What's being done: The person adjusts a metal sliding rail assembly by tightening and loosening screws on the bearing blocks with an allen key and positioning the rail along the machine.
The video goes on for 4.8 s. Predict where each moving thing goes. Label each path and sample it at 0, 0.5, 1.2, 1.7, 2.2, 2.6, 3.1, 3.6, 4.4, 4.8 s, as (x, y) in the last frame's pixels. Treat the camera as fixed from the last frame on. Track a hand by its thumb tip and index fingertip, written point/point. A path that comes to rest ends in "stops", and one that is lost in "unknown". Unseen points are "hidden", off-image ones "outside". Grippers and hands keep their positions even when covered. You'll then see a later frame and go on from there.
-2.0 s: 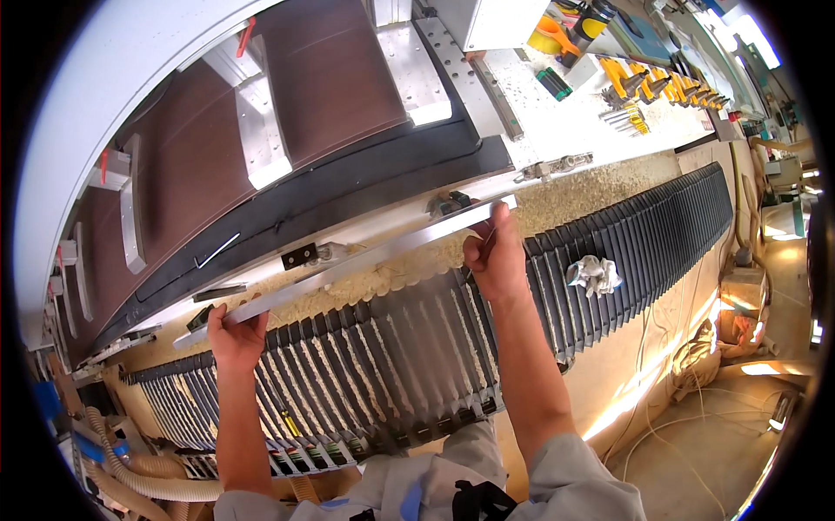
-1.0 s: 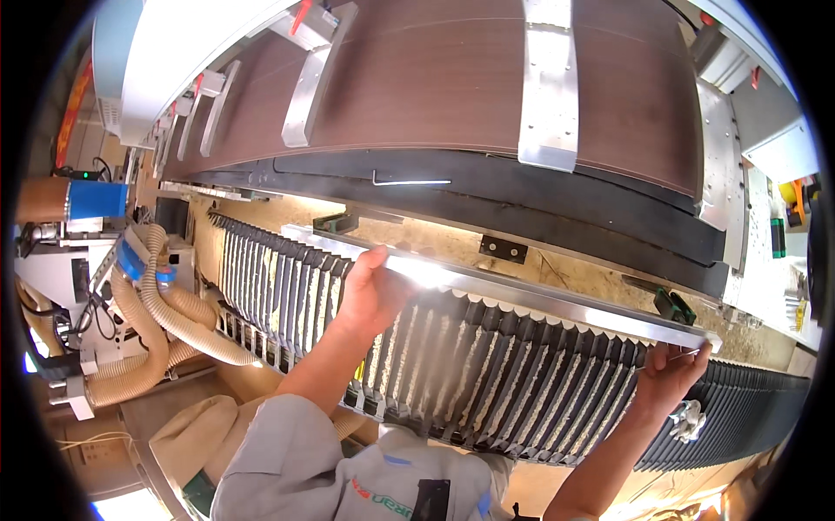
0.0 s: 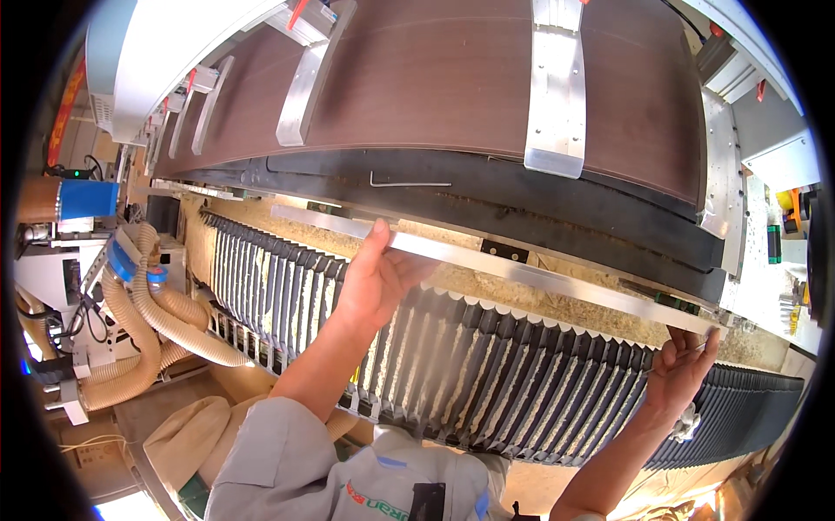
aluminium rail with green bearing blocks: (511, 271) (515, 273) (507, 264) (508, 251) (499, 244) (517, 217) (515, 247) stops
black accordion bellows cover: (463, 365) (463, 365) (463, 365) (463, 365) (463, 365) (463, 365) (463, 365) (498, 364) (539, 349) (481, 336)
left hand: (377, 218)/(416, 222) (381, 221)/(417, 226) (298, 213)/(340, 214) (300, 210)/(302, 214) (360, 375)/(351, 366) (379, 470)/(369, 469) (425, 478)/(427, 468) (431, 386)/(441, 382) (443, 456)/(442, 445) (494, 453)/(495, 436)

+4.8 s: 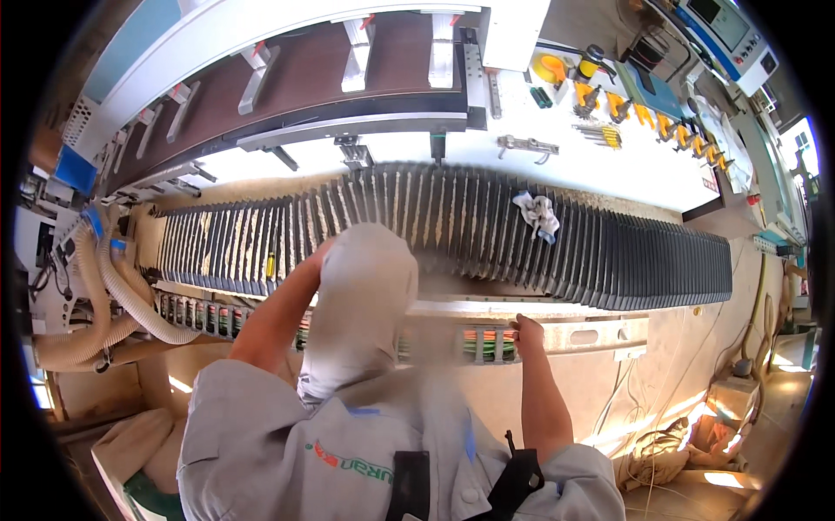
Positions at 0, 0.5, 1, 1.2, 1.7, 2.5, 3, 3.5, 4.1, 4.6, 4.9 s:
aluminium rail with green bearing blocks: (350, 126) (350, 126) (345, 136) (335, 137) (331, 137) (358, 156) (428, 193) (440, 205) (434, 213) (378, 168) (393, 178)
left hand: (371, 264)/(372, 262) (301, 177)/(306, 185) (242, 148)/(252, 154) (246, 145)/(259, 148) (248, 142)/(255, 149) (241, 167)/(242, 150) (289, 209)/(284, 177) (302, 219)/(291, 186) (281, 238)/(297, 219) (258, 210)/(277, 193) (281, 220)/(298, 206)
right hand: (518, 313)/(515, 314) (517, 203)/(516, 207) (513, 134)/(509, 152) (505, 124)/(494, 142) (493, 129)/(486, 141) (561, 143)/(554, 133) (603, 171)/(586, 166) (595, 185)/(579, 184) (602, 191)/(588, 188) (588, 157)/(578, 151) (564, 134)/(560, 149)

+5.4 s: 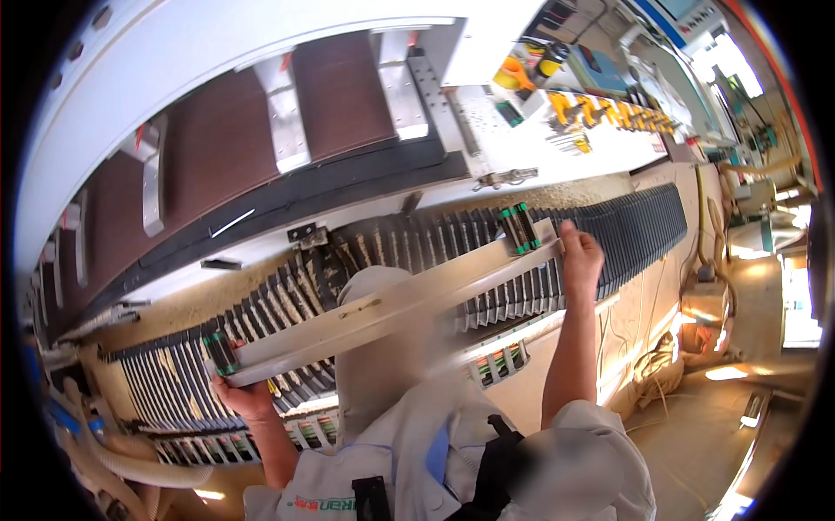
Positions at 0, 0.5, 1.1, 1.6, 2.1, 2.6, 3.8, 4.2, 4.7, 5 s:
aluminium rail with green bearing blocks: (378, 313) (364, 320) (389, 312) (592, 264) (606, 278) (565, 286) (642, 389) (643, 382) (556, 331) (480, 272)
left hand: (217, 370)/(226, 344) (237, 383)/(248, 353) (261, 371)/(269, 344) (358, 330)/(408, 299) (452, 469)/(481, 416) (441, 476)/(476, 404) (441, 391)/(443, 350) (441, 388)/(446, 357) (382, 348)/(373, 311) (231, 277)/(231, 274)
right hand: (575, 223)/(568, 236) (406, 171)/(413, 166) (467, 280)/(453, 279) (751, 225)/(704, 124) (700, 139)/(659, 134) (629, 174)/(595, 171) (749, 426)/(801, 275) (742, 434)/(796, 280) (687, 366)/(699, 201) (578, 268)/(581, 148)

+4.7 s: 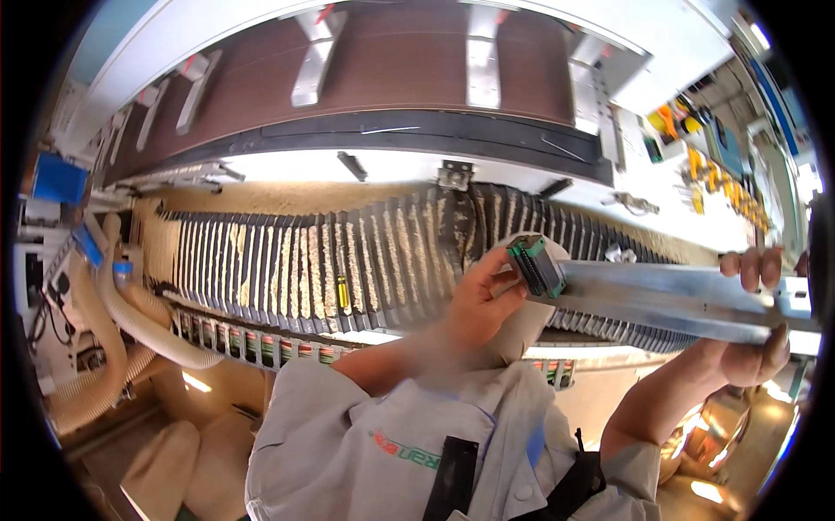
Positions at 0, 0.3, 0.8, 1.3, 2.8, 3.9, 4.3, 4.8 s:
aluminium rail with green bearing blocks: (705, 301) (657, 244) (637, 225) (642, 232) (662, 241) (682, 240) (697, 233) (702, 233)
left hand: (525, 288)/(535, 250) (371, 173)/(370, 171) (359, 114)/(352, 116) (349, 117)/(345, 116) (355, 116)/(351, 117) (511, 206)/(506, 199) (518, 209)/(516, 200) (521, 222)/(526, 210)
right hand: (779, 340)/(795, 243) (738, 249)/(742, 184) (704, 218)/(711, 167) (717, 238)/(720, 176) (738, 251)/(741, 190) (768, 275)/(770, 174) (794, 278)/(791, 147) (799, 272)/(787, 143)

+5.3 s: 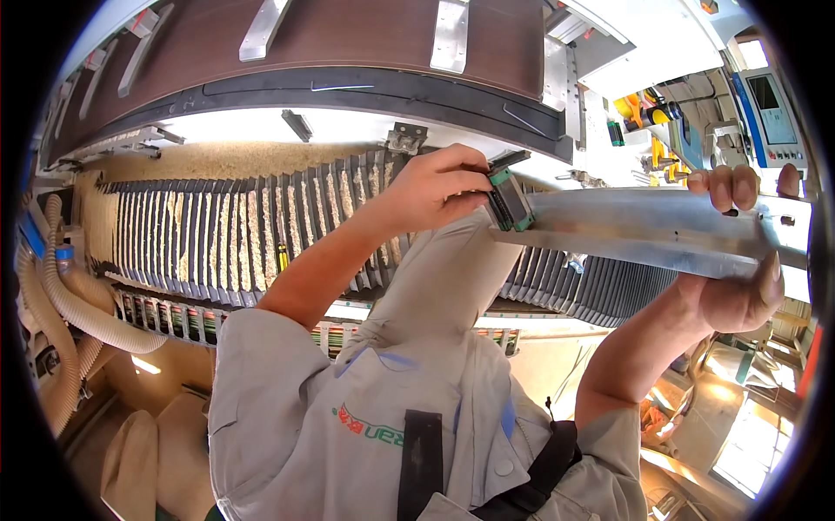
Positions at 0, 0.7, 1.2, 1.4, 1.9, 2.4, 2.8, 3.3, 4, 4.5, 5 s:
aluminium rail with green bearing blocks: (681, 232) (682, 215) (685, 220) (688, 220) (689, 225) (678, 215) stops
thin allen key: (523, 121) (523, 121) (523, 121) (523, 121) (528, 123) (480, 179) (498, 179) (492, 160) (489, 165) (490, 165) (485, 154)
left hand: (481, 198)/(488, 185) (342, 83)/(340, 75) (358, 86)/(355, 82) (484, 119)/(482, 115) (506, 117)/(506, 111) (455, 157)/(450, 151) (481, 159)/(473, 150) (477, 139)/(466, 129) (475, 141)/(464, 134) (476, 142)/(466, 133) (471, 133)/(459, 126)
right hand: (775, 282)/(775, 167) (776, 243)/(760, 134) (775, 242)/(762, 138) (777, 246)/(765, 138) (776, 252)/(768, 151) (778, 250)/(767, 145) (771, 239)/(761, 150) (771, 226)/(755, 136) (773, 240)/(763, 145) (774, 249)/(761, 147) (775, 235)/(756, 135)

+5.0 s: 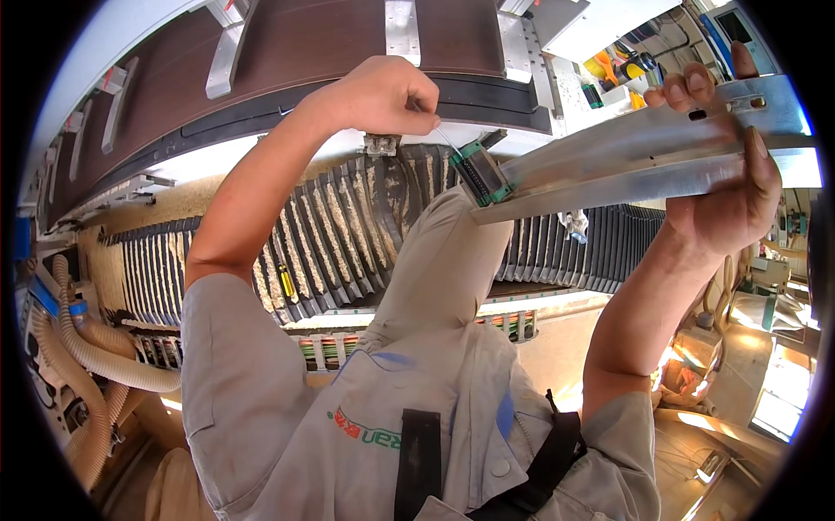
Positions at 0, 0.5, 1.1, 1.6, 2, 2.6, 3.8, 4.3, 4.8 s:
aluminium rail with green bearing blocks: (658, 154) (658, 156) (656, 151) (657, 155) (656, 154) (655, 152) (650, 172) stops
thin allen key: (447, 139) (451, 143) (457, 150) (460, 153) (462, 155) (455, 148) (346, 101) stops
left hand: (429, 122)/(416, 117) (435, 125)/(421, 120) (437, 129)/(428, 122) (439, 132)/(430, 126) (443, 135)/(436, 129) (435, 131)/(424, 128) (268, 140)/(261, 142) (261, 139)/(259, 142) (254, 142)/(254, 146)
right hand: (763, 150)/(714, 47) (761, 150)/(713, 47) (759, 147)/(716, 44) (758, 149)/(720, 49) (756, 150)/(712, 49) (761, 151)/(717, 48) (755, 185)/(725, 140) (748, 185)/(727, 136) (759, 190)/(731, 91)

